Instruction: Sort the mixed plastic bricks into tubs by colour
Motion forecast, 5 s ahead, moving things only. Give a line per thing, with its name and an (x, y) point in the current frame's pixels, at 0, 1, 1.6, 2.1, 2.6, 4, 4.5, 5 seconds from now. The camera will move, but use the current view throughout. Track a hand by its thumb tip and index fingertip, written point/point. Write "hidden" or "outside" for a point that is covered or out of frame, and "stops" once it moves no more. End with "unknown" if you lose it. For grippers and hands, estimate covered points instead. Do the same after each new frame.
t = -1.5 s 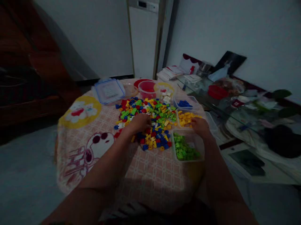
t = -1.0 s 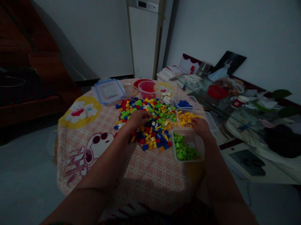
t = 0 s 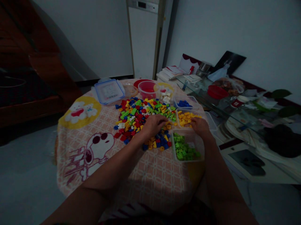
left hand: (164, 123)/(168, 122) (149, 123)/(152, 121) (159, 121)/(161, 120) (173, 131)/(177, 130) (153, 124)/(155, 124) (155, 123)/(157, 123) (157, 121)/(158, 118) (173, 132)/(174, 131)

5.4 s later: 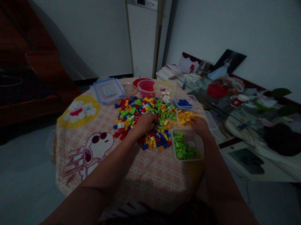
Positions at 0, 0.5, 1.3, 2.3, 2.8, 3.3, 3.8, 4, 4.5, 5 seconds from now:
left hand: (152, 124)/(155, 123) (160, 128)/(162, 128) (166, 126)/(169, 124) (158, 127)/(160, 128) (158, 125)/(160, 125) (172, 130)/(176, 130) (157, 121)/(160, 120) (161, 126)/(164, 124) (160, 126)/(161, 127) (162, 127)/(165, 124)

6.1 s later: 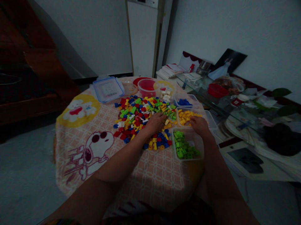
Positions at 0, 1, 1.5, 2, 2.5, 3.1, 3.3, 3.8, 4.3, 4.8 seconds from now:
small green brick: hidden hidden hidden hidden (163, 117) (172, 124) (180, 132) hidden hidden hidden
left hand: (162, 124)/(167, 117) (170, 128)/(174, 125) (169, 126)/(175, 121) (162, 121)/(165, 120) (161, 122)/(164, 119) (172, 126)/(175, 124) (182, 134)/(185, 131) (164, 124)/(168, 122) (163, 125)/(166, 124) (168, 124)/(172, 123)

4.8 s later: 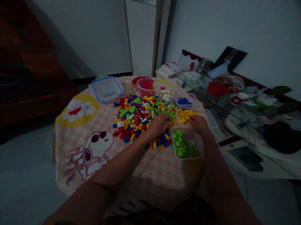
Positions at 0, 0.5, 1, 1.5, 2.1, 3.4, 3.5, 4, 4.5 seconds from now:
small green brick: (170, 121) (179, 131) hidden hidden hidden hidden hidden hidden hidden
left hand: (167, 124)/(171, 122) (179, 133)/(183, 131) (158, 126)/(159, 126) (158, 122)/(160, 123) (172, 125)/(174, 125) (159, 126)/(161, 125) (160, 125)/(161, 125) (160, 122)/(163, 122) (157, 124)/(159, 122)

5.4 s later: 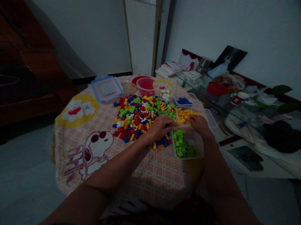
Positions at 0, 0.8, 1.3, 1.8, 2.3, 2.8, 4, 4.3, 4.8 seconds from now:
large green brick: hidden hidden hidden (141, 108) (160, 112) (163, 113) stops
left hand: (171, 127)/(176, 127) (126, 105)/(127, 105) (125, 113)/(123, 111) (140, 113)/(138, 107) (158, 115)/(158, 104) (132, 128)/(135, 122) (179, 136)/(184, 133) (164, 121)/(167, 119) (131, 115)/(132, 112)

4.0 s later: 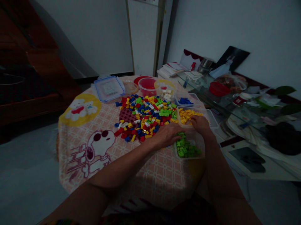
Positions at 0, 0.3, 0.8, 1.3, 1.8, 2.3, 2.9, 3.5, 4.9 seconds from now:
small green brick: hidden hidden hidden (139, 107) (181, 133) hidden hidden hidden hidden
small green brick: hidden hidden hidden hidden hidden hidden hidden (136, 110) (180, 131)
left hand: (181, 136)/(186, 133) (165, 121)/(169, 119) (133, 114)/(134, 112) (138, 110)/(138, 108) (181, 136)/(183, 132) (182, 143)/(184, 138) (148, 110)/(150, 110) (135, 112)/(137, 109) (179, 134)/(183, 131)

